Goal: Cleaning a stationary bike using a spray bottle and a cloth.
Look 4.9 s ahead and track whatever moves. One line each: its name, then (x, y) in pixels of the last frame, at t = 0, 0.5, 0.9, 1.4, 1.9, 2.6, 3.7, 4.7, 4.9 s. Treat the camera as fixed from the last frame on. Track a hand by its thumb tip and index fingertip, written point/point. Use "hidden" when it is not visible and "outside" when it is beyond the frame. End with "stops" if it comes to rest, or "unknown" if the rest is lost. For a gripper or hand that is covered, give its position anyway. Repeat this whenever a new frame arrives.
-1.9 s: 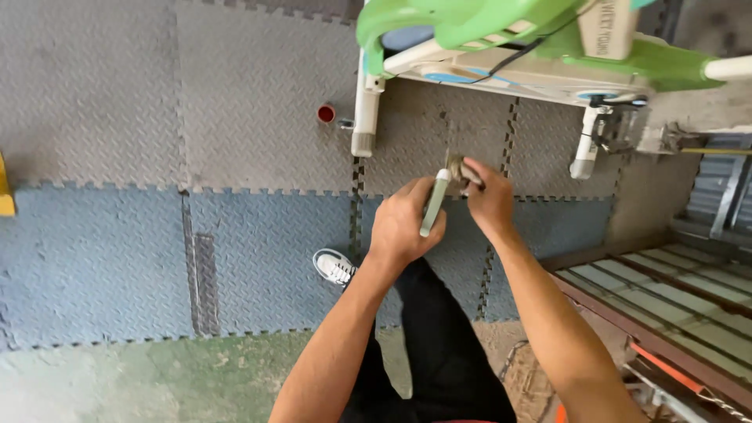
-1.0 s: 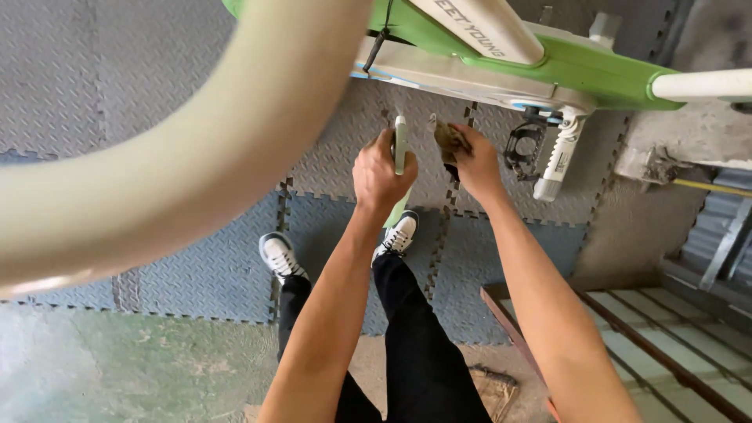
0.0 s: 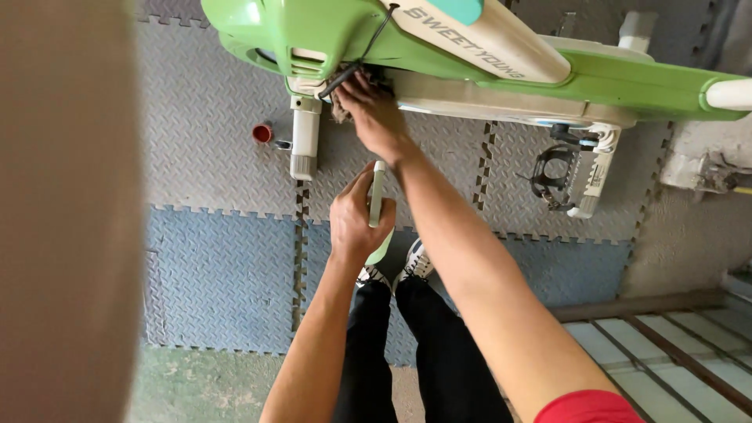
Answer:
light green spray bottle: (377, 214) (366, 217) (375, 228) (414, 231) (422, 223) (419, 229) (393, 220) (379, 223) (371, 216)
dirty brown-grey cloth: (356, 90) (494, 114) (387, 93) (487, 122) (535, 110) (495, 96) (417, 81) (335, 108) (373, 88)
left hand: (384, 198)/(375, 166) (373, 204)/(369, 171) (383, 215)/(379, 179) (422, 222)/(424, 185) (430, 214)/(426, 193) (424, 217)/(415, 194) (397, 209)/(391, 188) (383, 222)/(373, 200) (375, 215)/(365, 198)
right hand: (366, 103)/(334, 82) (488, 132)/(481, 103) (392, 120)/(374, 101) (473, 137)/(475, 116) (530, 120)/(552, 112) (491, 114)/(489, 112) (402, 97)/(400, 89) (346, 105)/(334, 96) (387, 101)/(365, 90)

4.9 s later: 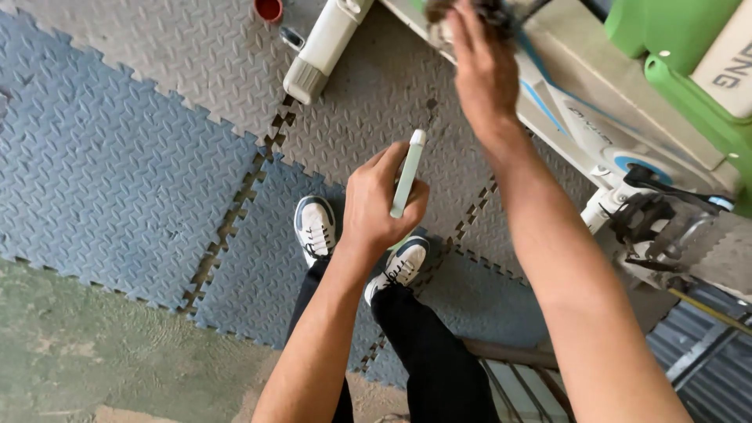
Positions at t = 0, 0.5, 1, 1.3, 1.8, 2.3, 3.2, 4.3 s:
light green spray bottle: (407, 183) (405, 174) (410, 176) (410, 176) (403, 183) (411, 186) (454, 232) (435, 227)
dirty brown-grey cloth: (463, 16) (473, 10) (465, 20) (492, 47) (478, 40) (409, 22) (475, 157) (440, 85)
left hand: (413, 185)/(411, 156) (411, 180)/(407, 150) (417, 185)/(413, 146) (417, 183)/(412, 151) (409, 188)/(406, 154) (417, 192)/(415, 152) (464, 228)/(471, 201) (447, 224)/(457, 192)
right hand: (467, 45)/(455, 12) (471, 22)/outside (468, 43)/(458, 20) (493, 66)/(485, 50) (470, 71)/(473, 62) (432, 41)/(422, 26) (492, 168)/(490, 147) (459, 91)/(475, 86)

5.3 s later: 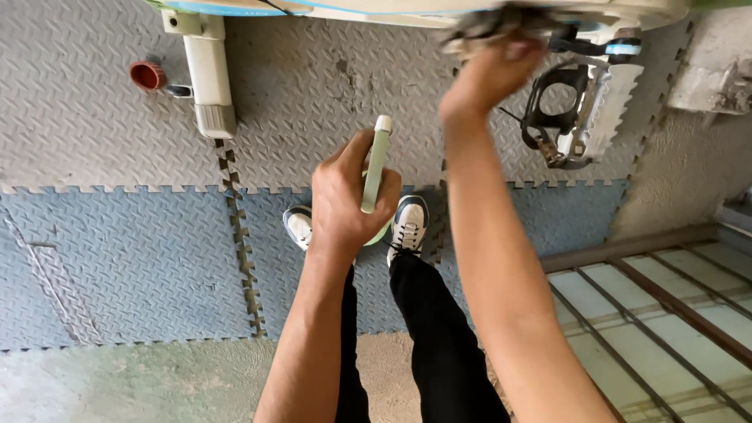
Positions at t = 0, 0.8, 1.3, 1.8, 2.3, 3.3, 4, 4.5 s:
light green spray bottle: (375, 179) (360, 172) (344, 173) (343, 171) (386, 193) (628, 151) (629, 60) (669, 28)
dirty brown-grey cloth: (493, 28) (452, 47) (366, 37) (357, 45) (413, 123) (687, 55) outside outside
left hand: (384, 172)/(378, 135) (367, 163)/(363, 132) (349, 163)/(346, 128) (348, 162)/(342, 129) (397, 179)/(393, 150) (658, 129)/(643, 113) (655, 44)/outside (689, 18)/outside
right hand: (509, 19)/(527, 16) (462, 36)/(458, 35) (365, 45)/(369, 36) (380, 25)/(380, 16) (411, 116)/(414, 110) (702, 57)/(696, 39) outside outside

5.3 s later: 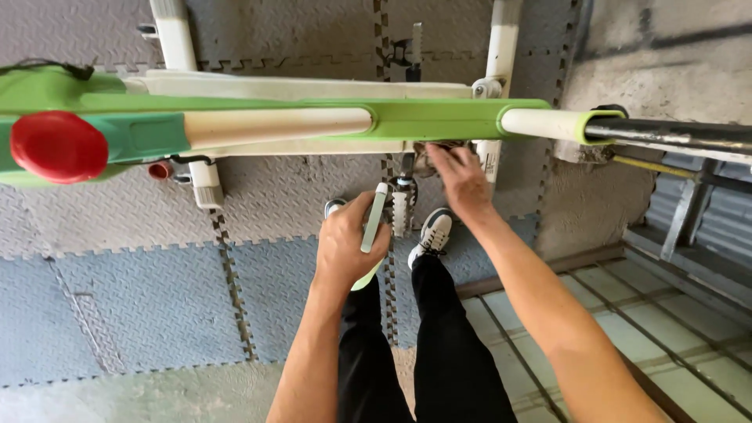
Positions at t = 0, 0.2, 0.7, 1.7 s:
light green spray bottle: (371, 231) (375, 232) (377, 234) (396, 239)
dirty brown-grey cloth: (435, 156) (409, 154) (415, 161) (409, 152)
left hand: (383, 223)/(380, 199) (387, 223)/(382, 196) (389, 226)/(385, 201) (407, 233)/(402, 202)
right hand: (446, 166)/(428, 147) (414, 166)/(397, 148) (423, 166)/(411, 160) (425, 171)/(417, 148)

